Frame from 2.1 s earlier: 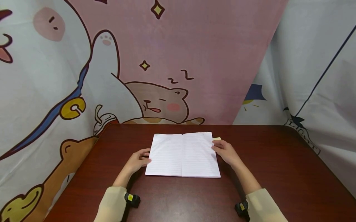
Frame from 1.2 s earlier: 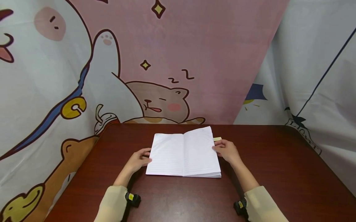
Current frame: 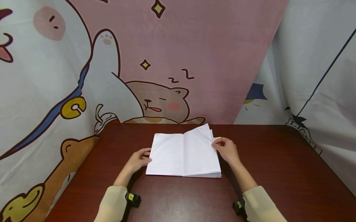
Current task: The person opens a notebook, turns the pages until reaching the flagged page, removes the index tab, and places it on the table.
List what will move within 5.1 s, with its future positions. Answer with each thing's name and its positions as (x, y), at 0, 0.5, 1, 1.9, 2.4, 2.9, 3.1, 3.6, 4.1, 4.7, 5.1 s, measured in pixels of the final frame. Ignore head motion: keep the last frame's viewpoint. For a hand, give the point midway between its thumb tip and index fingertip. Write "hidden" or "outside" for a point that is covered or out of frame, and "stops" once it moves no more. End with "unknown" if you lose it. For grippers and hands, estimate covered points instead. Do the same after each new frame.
right hand: (218, 144) (213, 138) (210, 135) (198, 140) (193, 143) (190, 145) (189, 147) (184, 154) (183, 156) (188, 151) (196, 147)

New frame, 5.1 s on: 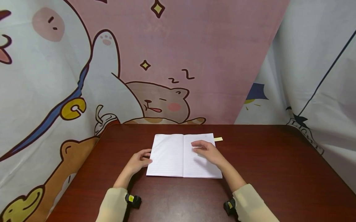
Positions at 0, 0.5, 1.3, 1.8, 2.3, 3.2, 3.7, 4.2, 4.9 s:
right hand: (197, 147) (208, 142) (216, 143) (218, 145) (218, 145) (214, 140) (209, 138) (199, 139) (182, 150)

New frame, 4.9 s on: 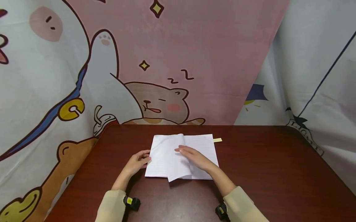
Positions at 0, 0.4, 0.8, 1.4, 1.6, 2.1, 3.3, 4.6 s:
right hand: (182, 151) (175, 156) (172, 158) (197, 145) (206, 143) (217, 142) stops

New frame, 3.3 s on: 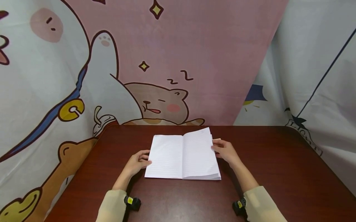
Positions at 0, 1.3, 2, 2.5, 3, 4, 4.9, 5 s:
right hand: (215, 145) (214, 143) (210, 134) (203, 137) (196, 142) (185, 152) (200, 143) (204, 142)

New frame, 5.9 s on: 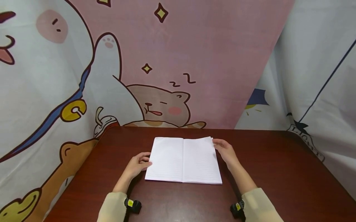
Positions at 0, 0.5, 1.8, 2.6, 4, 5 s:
right hand: (218, 143) (218, 143) (214, 144) (203, 145) (185, 157) (179, 154)

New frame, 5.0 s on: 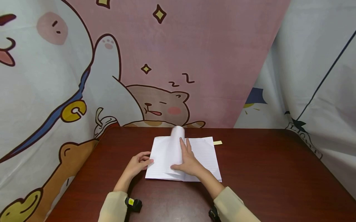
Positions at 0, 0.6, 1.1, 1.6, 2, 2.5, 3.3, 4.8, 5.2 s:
right hand: (179, 153) (175, 163) (176, 164) (183, 157) (201, 146) (216, 143) (216, 145) (216, 144) (214, 142)

